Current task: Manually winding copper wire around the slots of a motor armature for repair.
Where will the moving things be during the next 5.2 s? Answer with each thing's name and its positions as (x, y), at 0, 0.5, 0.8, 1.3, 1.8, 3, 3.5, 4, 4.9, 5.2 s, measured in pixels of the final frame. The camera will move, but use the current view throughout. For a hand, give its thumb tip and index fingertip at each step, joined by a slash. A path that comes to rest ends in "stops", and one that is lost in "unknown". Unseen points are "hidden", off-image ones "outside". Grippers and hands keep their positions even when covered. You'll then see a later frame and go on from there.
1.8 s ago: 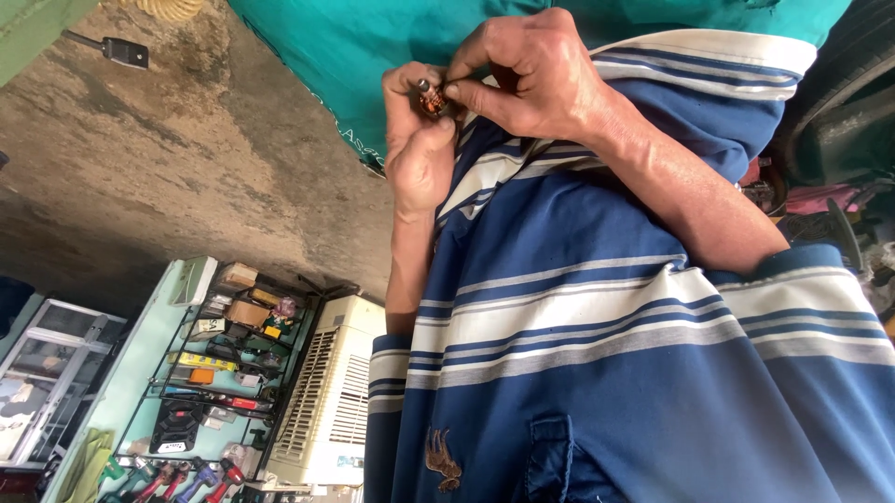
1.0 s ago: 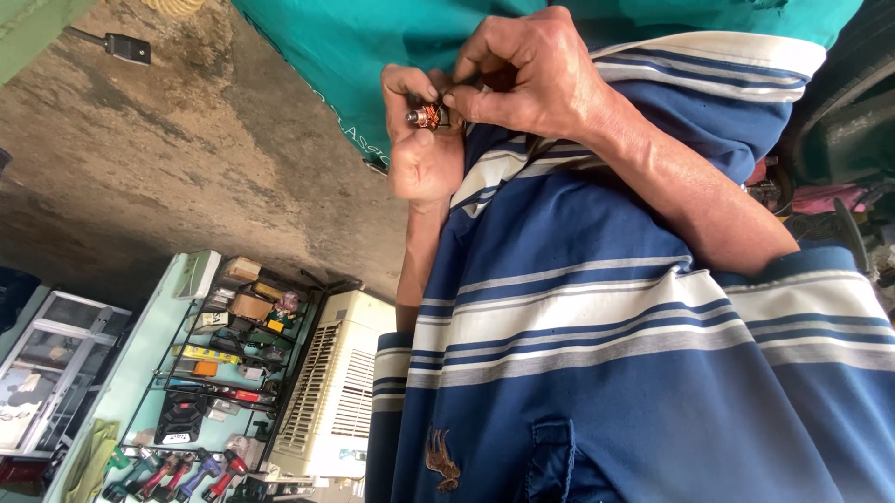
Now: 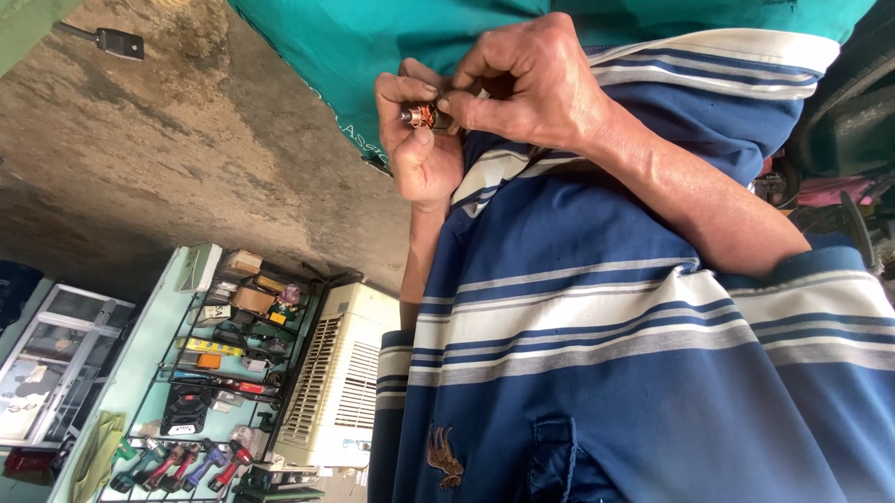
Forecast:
small motor armature with copper windings: (428, 116) (426, 123) (423, 125) (411, 112) (402, 90) (253, 49) (256, 43) (293, 71) (421, 106) (428, 108)
thin copper wire: (502, 50) (548, 18) (547, 18) (534, 27) (530, 26) (410, 41) (428, 13) outside (499, 5) (503, 2)
left hand: (423, 127)/(424, 97) (431, 132)/(416, 104) (430, 135)/(417, 104) (399, 117)/(408, 97) (381, 89)/(390, 72) (212, 37)/(257, 52) (215, 20)/(253, 41) (231, 30)/(282, 54) (409, 86)/(431, 82) (413, 86)/(435, 93)
right hand: (449, 105)/(463, 93) (448, 111)/(483, 110) (448, 115)/(485, 115) (449, 109)/(450, 96) (447, 120)/(443, 102) (331, 98)/(301, 72) (331, 87)/(307, 83) (368, 108)/(351, 90) (436, 97)/(443, 97) (444, 95)/(448, 85)

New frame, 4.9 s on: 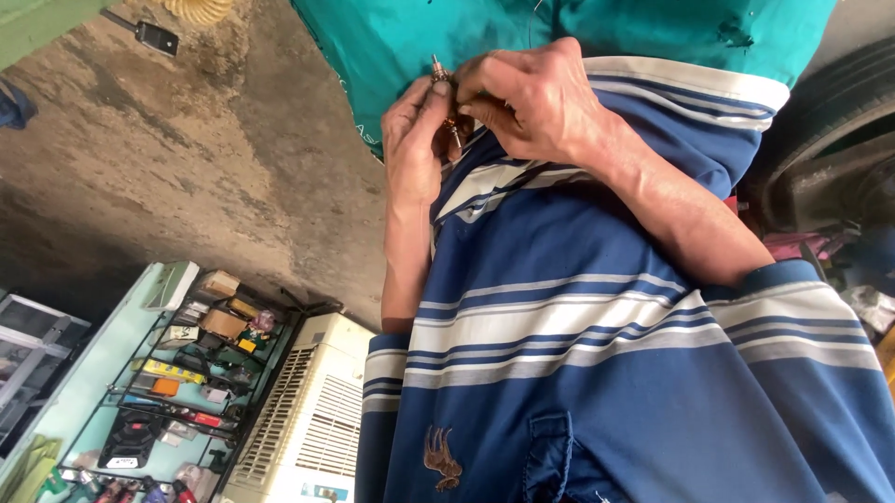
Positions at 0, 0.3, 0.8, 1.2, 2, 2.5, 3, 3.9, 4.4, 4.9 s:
small motor armature with copper windings: (447, 109) (454, 110) (461, 118) (465, 123) (462, 114) (466, 117) (464, 121) (464, 132) (469, 137) (440, 117)
thin copper wire: (533, 22) (534, 22) (537, 29) (539, 31) (533, 33) (530, 33) (532, 35) (552, 40) (548, 42) (544, 45)
left hand: (439, 88)/(459, 89) (444, 88)/(462, 98) (452, 101)/(470, 106) (467, 120)/(478, 98) (483, 137)/(464, 93) (488, 139)/(471, 97) (490, 131)/(467, 101) (483, 145)/(458, 115) (486, 149)/(457, 126) (446, 128)/(431, 93)
right hand: (464, 99)/(473, 98) (471, 100)/(477, 90) (478, 107)/(479, 94) (486, 107)/(484, 97) (482, 107)/(487, 99) (482, 109)/(489, 100) (483, 111)/(493, 104) (485, 117)/(501, 105) (486, 123)/(496, 100) (485, 119)/(480, 99)

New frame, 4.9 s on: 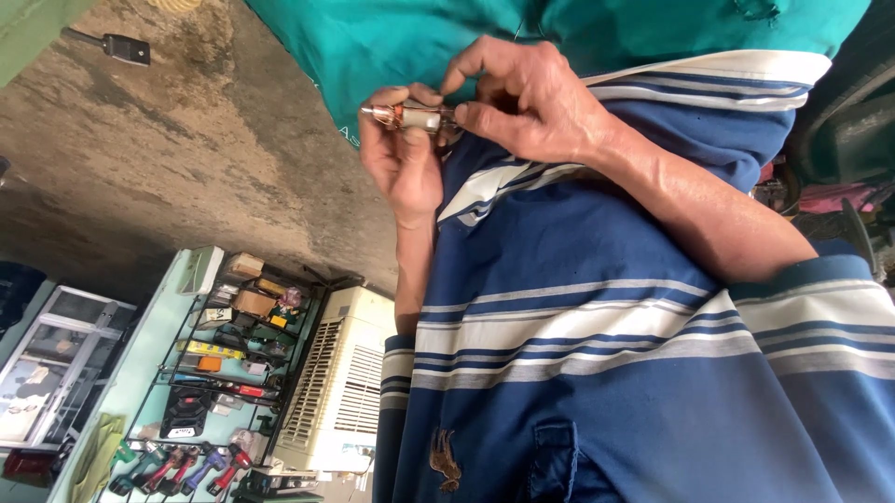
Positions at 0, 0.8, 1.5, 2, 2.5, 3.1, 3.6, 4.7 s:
small motor armature with copper windings: (415, 117) (306, 93) (287, 74) (336, 90) (397, 110) (412, 121) (416, 122) (426, 103)
thin copper wire: (519, 28) (451, 61) (430, 73) (427, 19) (470, 4) (483, 13) (483, 14) (502, 14)
left hand: (423, 129)/(403, 92) (260, 69)/(299, 76) (253, 49)/(292, 76) (296, 73)/(323, 61) (382, 85)/(377, 93) (392, 93)/(390, 102) (402, 100)/(403, 106) (458, 129)/(428, 79)
right hand: (464, 115)/(455, 95) (381, 136)/(360, 119) (367, 137)/(337, 117) (393, 135)/(385, 129) (404, 104)/(410, 108) (418, 104)/(421, 96) (427, 102)/(427, 93) (442, 98)/(453, 93)

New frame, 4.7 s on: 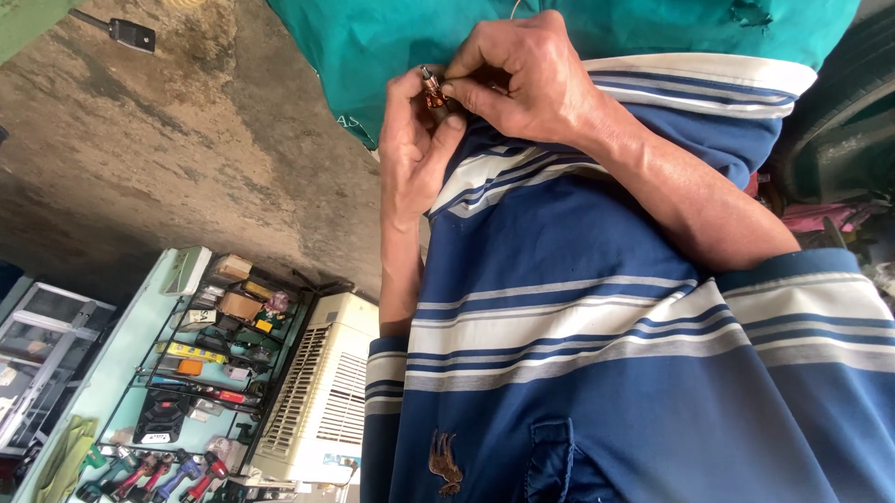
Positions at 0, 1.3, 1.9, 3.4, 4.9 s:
small motor armature with copper windings: (436, 95) (433, 113) (434, 120) (342, 73) (328, 66)
thin copper wire: (516, 8) (444, 100) (439, 107) (503, 31) (485, 27)
left hand: (466, 122)/(440, 72) (453, 129)/(423, 94) (450, 134)/(417, 103) (296, 46)/(322, 37) (264, 39)/(316, 49)
right hand: (453, 90)/(464, 85) (456, 96)/(462, 87) (454, 104)/(465, 95) (403, 128)/(382, 104) (409, 116)/(383, 100)

